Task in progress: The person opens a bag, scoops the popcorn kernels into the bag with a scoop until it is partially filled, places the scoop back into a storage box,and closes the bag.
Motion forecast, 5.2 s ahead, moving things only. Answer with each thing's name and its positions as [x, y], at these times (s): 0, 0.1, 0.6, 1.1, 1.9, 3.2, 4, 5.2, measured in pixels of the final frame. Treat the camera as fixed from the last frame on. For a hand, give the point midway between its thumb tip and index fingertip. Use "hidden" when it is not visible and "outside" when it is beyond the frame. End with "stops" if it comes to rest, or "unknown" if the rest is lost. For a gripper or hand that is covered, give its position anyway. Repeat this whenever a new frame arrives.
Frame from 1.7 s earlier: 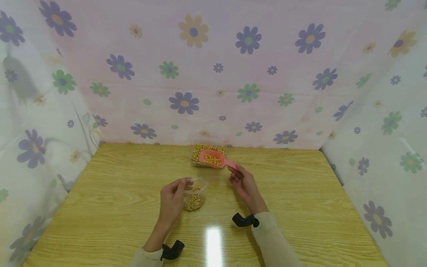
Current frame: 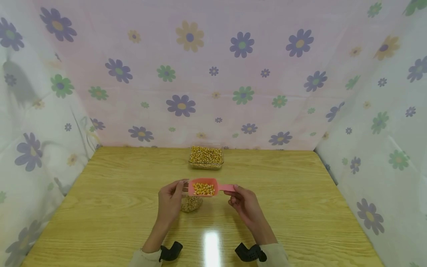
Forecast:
pink plastic scoop: [207, 188] [207, 189] [209, 188] [209, 186] [206, 184] [213, 171] [226, 157] [218, 156]
right hand: [227, 186] [227, 187] [228, 188] [227, 184] [222, 176] [229, 165] [239, 154] [226, 153]

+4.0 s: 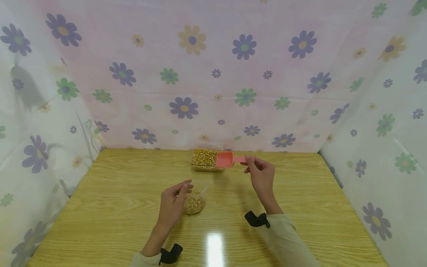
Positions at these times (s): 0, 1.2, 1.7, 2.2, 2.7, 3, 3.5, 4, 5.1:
pink plastic scoop: [228, 159] [220, 158] [215, 158] [214, 159] [214, 157] [213, 157] [212, 159] [211, 167] [210, 187]
right hand: [241, 156] [229, 155] [224, 157] [224, 159] [225, 161] [227, 162] [229, 164] [229, 170] [230, 187]

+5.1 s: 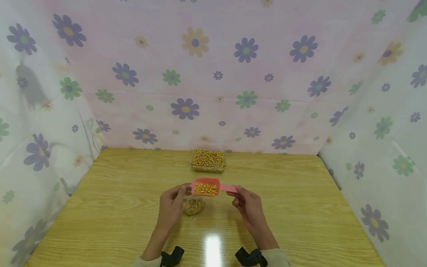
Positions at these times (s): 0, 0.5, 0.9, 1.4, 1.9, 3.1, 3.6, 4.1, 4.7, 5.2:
pink plastic scoop: [211, 188] [213, 187] [211, 188] [208, 191] [208, 192] [228, 160] [225, 158] [220, 158] stops
right hand: [230, 187] [231, 185] [230, 185] [223, 185] [215, 188] [236, 158] [228, 156] [221, 157] [228, 158] [230, 161]

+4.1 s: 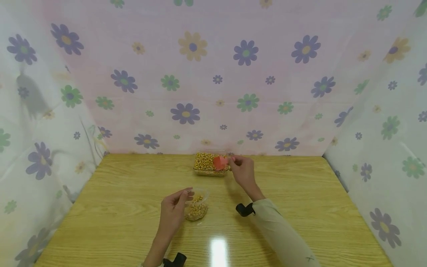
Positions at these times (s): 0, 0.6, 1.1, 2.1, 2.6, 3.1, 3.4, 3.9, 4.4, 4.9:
pink plastic scoop: [222, 162] [220, 163] [219, 163] [219, 159] [217, 167] [213, 177] [211, 189] [210, 202] [211, 203] [214, 200]
right hand: [223, 161] [230, 162] [232, 164] [234, 164] [234, 172] [233, 180] [232, 190] [230, 201] stops

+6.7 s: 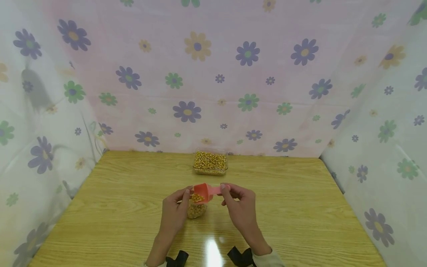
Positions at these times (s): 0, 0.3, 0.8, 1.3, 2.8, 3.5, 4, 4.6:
pink plastic scoop: [207, 193] [207, 193] [207, 193] [225, 170] [221, 163] [217, 162] stops
right hand: [215, 187] [210, 188] [211, 188] [240, 168] [229, 158] [229, 162] [231, 164] [232, 168]

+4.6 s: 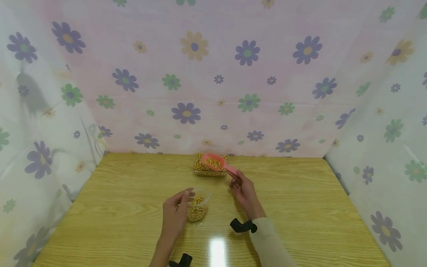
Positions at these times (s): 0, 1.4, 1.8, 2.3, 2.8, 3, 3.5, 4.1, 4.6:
pink plastic scoop: [217, 163] [219, 189] [216, 197] [214, 199] [212, 199] [210, 199] [208, 197] stops
right hand: [232, 169] [240, 193] [238, 199] [233, 199] [229, 197] [227, 195] [222, 191] [218, 189] [215, 189]

